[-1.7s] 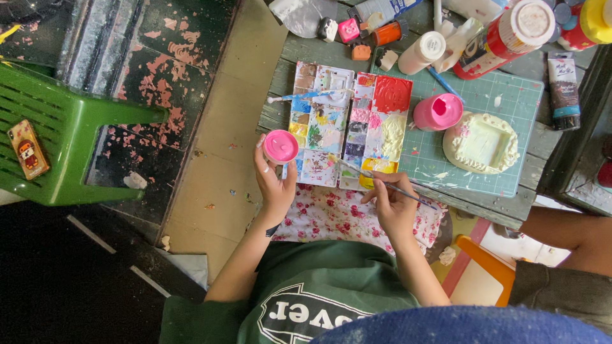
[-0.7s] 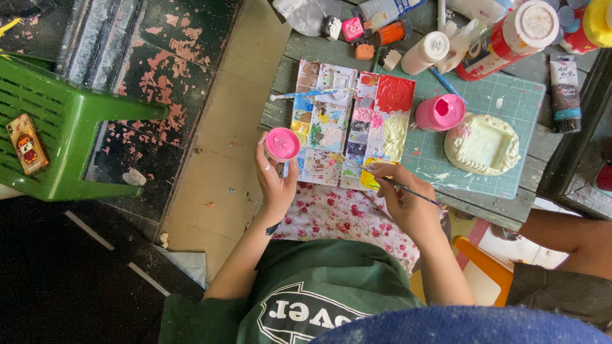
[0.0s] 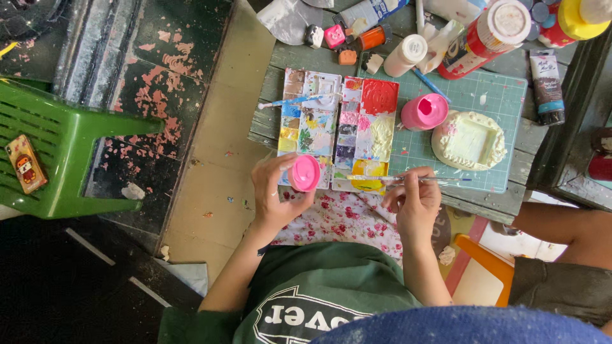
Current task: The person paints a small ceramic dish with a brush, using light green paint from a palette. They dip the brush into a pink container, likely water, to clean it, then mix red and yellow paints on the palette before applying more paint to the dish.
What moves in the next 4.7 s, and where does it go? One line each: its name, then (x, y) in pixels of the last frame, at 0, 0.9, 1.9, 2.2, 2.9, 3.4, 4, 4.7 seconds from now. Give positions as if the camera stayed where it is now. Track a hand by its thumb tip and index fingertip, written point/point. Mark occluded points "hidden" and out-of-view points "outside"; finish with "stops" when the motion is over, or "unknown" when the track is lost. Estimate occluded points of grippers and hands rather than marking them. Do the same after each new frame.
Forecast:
pink jar lid: (304, 173) (346, 145) (422, 115) (439, 118) (430, 187) (417, 190) (435, 191) (324, 108)
pink paint jar: (425, 113) (425, 113) (415, 122) (425, 120) (407, 185) (401, 189) (412, 182) (305, 117)
thin dark blue paintbrush: (409, 178) (518, 205) (444, 108) (463, 123) (462, 180) (454, 175) (472, 180) (473, 145)
left hand: (310, 185)/(289, 160) (355, 165)/(346, 121) (411, 141)/(417, 85) (422, 144)/(431, 96) (410, 165)/(412, 189) (407, 174)/(409, 191) (422, 190)/(420, 161) (326, 132)/(311, 87)
right hand: (414, 173)/(407, 178) (528, 210)/(517, 196) (408, 130)/(434, 113) (422, 134)/(451, 119) (418, 211)/(457, 201) (421, 187)/(438, 196) (445, 189)/(449, 186) (466, 196)/(444, 173)

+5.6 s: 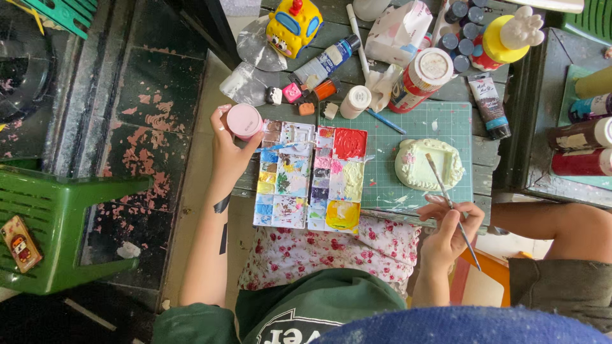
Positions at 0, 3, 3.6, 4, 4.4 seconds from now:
red-handled paintbrush: hidden hidden (467, 33) (518, 50) (397, 176)
large red paint bottle with white cap: (420, 80) (420, 80) (420, 81) (445, 92) (361, 200)
left hand: (267, 125)/(227, 92) (240, 170)/(230, 153) (291, 179)/(283, 163) (329, 176)/(317, 155) (371, 217)/(359, 182)

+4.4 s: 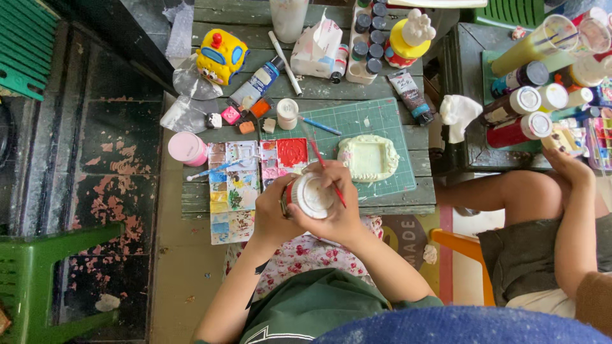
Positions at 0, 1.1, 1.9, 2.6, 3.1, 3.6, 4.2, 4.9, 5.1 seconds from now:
red-handled paintbrush: (323, 164) (350, 163) (366, 166) (373, 165) (416, 118) (335, 184) (336, 182) (338, 176) (340, 173)
large red paint bottle with white cap: (308, 196) (334, 210) (345, 227) (330, 201) (326, 104) (328, 71) (320, 68) stops
left hand: (317, 208)/(299, 179) (322, 228)/(327, 201) (311, 228)/(347, 223) (320, 214)/(320, 180) (336, 129)/(322, 82) (342, 86)/(319, 44) (257, 139)/(235, 115) (208, 198)/(205, 192) (210, 195)/(206, 190)
right hand: (294, 207)/(325, 181) (347, 211)/(368, 191) (369, 218)/(387, 197) (352, 196)/(367, 184) (397, 148)/(400, 140) (337, 181)/(335, 178) (341, 180)/(337, 179) (344, 173)/(340, 172) (348, 171)/(344, 170)

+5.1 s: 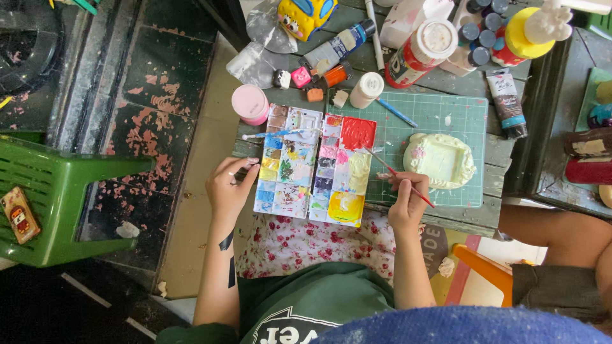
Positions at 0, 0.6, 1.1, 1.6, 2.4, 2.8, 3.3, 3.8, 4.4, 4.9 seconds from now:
red-handled paintbrush: (398, 176) (355, 212) (350, 212) (350, 214) (350, 213) (349, 210) (351, 206) (352, 202) (355, 188) (354, 189)
right hand: (408, 177)/(403, 174) (356, 212)/(357, 208) (349, 212)/(347, 209) (349, 215)/(345, 212) (349, 212)/(346, 208) (347, 208)/(345, 205) (347, 205)/(345, 202) (349, 200)/(346, 198) (353, 185)/(350, 186) (349, 187)/(345, 187)

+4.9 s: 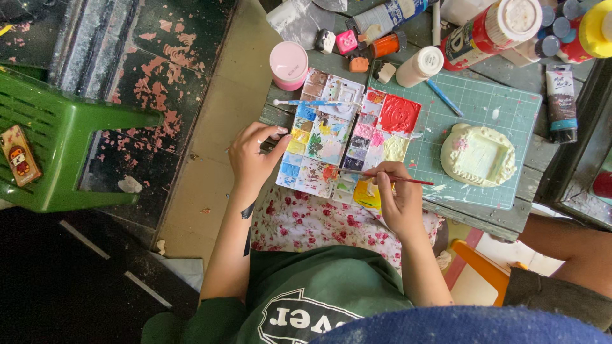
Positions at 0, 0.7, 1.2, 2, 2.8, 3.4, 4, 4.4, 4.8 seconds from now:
red-handled paintbrush: (382, 177) (381, 187) (385, 184) (382, 185) (379, 190) (377, 190) (382, 176) (381, 191) (381, 193)
right hand: (378, 175)/(372, 174) (379, 184)/(373, 182) (379, 183)/(376, 181) (378, 183)/(373, 182) (378, 188)/(374, 186) (377, 186)/(372, 184) (381, 172)/(377, 174) (376, 185)/(373, 183) (377, 189)/(375, 184)

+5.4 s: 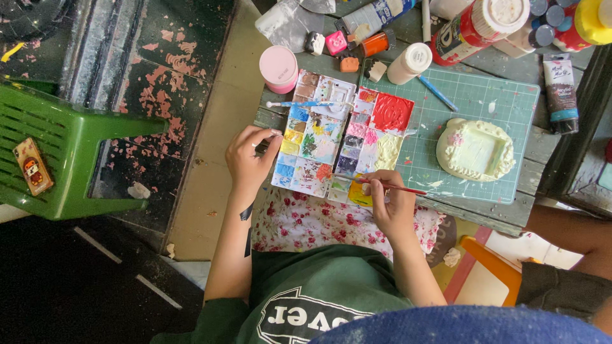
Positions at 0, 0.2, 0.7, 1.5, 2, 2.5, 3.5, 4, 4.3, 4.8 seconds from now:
red-handled paintbrush: (377, 183) (390, 181) (364, 167) (349, 153) (342, 149) (342, 144) (361, 175) (361, 188) (356, 191) (359, 193)
right hand: (379, 181)/(377, 179) (389, 179)/(386, 176) (364, 168)/(361, 163) (345, 155)/(344, 149) (342, 150)/(342, 146) (342, 142)/(341, 141) (363, 173)/(362, 171) (358, 190)/(354, 185) (354, 192)/(350, 186) (352, 196)/(350, 192)

